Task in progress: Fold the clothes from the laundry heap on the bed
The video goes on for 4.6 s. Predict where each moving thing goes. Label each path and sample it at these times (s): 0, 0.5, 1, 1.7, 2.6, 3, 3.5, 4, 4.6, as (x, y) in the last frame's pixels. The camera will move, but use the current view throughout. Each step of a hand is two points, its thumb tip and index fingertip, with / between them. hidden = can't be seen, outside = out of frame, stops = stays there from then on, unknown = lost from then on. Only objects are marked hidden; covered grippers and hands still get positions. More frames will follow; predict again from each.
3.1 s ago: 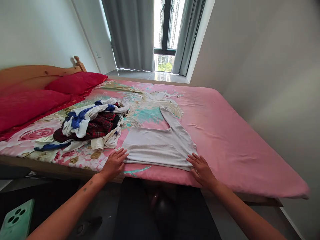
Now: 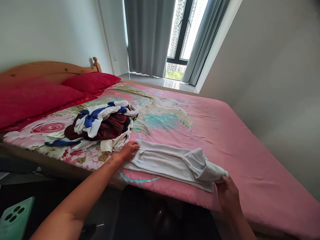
light grey long-sleeved shirt: (173, 164) (172, 163) (178, 162) (183, 161) (181, 159) (177, 161) (174, 162) (176, 164) (177, 164)
left hand: (136, 150)/(141, 148) (142, 147)/(145, 144) (161, 152)/(161, 144) (194, 186)/(195, 159) (199, 185)/(196, 182) (197, 203)/(189, 200) (194, 213)/(190, 194) (176, 207)/(172, 230) (181, 221)/(177, 217)

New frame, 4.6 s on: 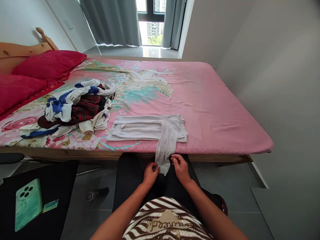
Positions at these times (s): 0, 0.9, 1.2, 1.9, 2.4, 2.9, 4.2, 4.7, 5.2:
left hand: (160, 167)/(158, 166) (160, 173)/(163, 176) (163, 172)/(163, 176) (167, 174)/(170, 171) (171, 177)/(174, 180) (167, 145)/(176, 146) (125, 123)/(124, 121) (123, 118)/(121, 119) (121, 119)/(119, 114)
right hand: (174, 158)/(172, 156) (172, 165)/(168, 163) (176, 165)/(172, 161) (174, 166)/(171, 165) (159, 130)/(158, 123) (189, 116)/(186, 116) (188, 126)/(187, 127) (188, 125)/(187, 126) (172, 112)/(170, 111)

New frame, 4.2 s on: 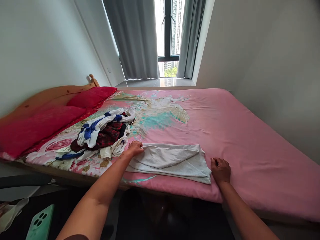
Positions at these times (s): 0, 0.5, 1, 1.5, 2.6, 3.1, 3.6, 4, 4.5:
left hand: (142, 150)/(142, 149) (142, 144)/(139, 144) (139, 145)/(138, 140) (171, 163)/(169, 167) (170, 158)/(172, 153) (160, 153)/(164, 149) (159, 152)/(159, 146) (160, 153)/(154, 145) (150, 153)/(145, 146)
right hand: (213, 160)/(212, 160) (213, 159)/(212, 159) (192, 142)/(190, 140) (189, 144)/(188, 145) (175, 149)/(172, 147) (175, 153)/(175, 148) (169, 151)/(170, 146) (170, 152)/(175, 145) (177, 155)/(183, 148)

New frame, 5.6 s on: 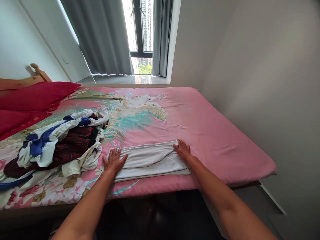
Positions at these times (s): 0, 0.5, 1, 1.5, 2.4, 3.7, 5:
light grey long-sleeved shirt: (149, 161) (150, 162) (151, 162) (151, 162) (169, 157) stops
right hand: (175, 144)/(179, 139) (209, 162)/(211, 158) (209, 162)/(211, 157) (210, 162)/(211, 157) stops

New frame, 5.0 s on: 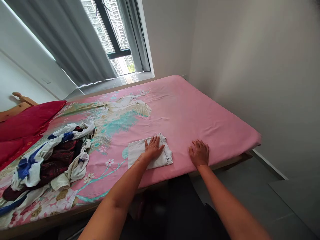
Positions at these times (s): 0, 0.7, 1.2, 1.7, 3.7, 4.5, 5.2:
light grey long-sleeved shirt: (150, 153) (149, 156) (149, 156) (148, 155) (135, 172) (129, 153) (146, 158)
left hand: (164, 146)/(160, 137) (148, 163)/(144, 153) (132, 160)/(132, 158) (136, 152)/(137, 149) (122, 191)/(126, 187) (109, 173)/(116, 158) (137, 176)/(135, 176)
right hand: (191, 147)/(193, 142) (191, 149)/(193, 143) (191, 149)/(193, 144) (190, 148)/(192, 143) (148, 175)/(149, 171) (147, 145)/(143, 138) (161, 161)/(162, 157)

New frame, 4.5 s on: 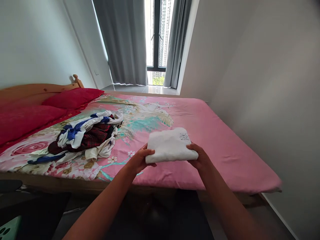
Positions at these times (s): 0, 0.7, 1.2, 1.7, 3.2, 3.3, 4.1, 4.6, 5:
light grey long-sleeved shirt: (170, 145) (167, 158) stops
left hand: (155, 154)/(157, 146) (158, 171)/(154, 170) (154, 153)/(152, 159) (154, 153)/(150, 158) (155, 145)/(152, 149) (155, 146)/(152, 149) (157, 144)/(153, 147) (151, 143)/(150, 147) (152, 141)/(150, 146)
right hand: (186, 144)/(182, 138) (181, 165)/(181, 163) (180, 152)/(178, 155) (178, 149)/(179, 153) (180, 145)/(181, 150) (180, 145)/(181, 149) (176, 142)/(177, 145) (176, 142)/(177, 145) (177, 142)/(180, 146)

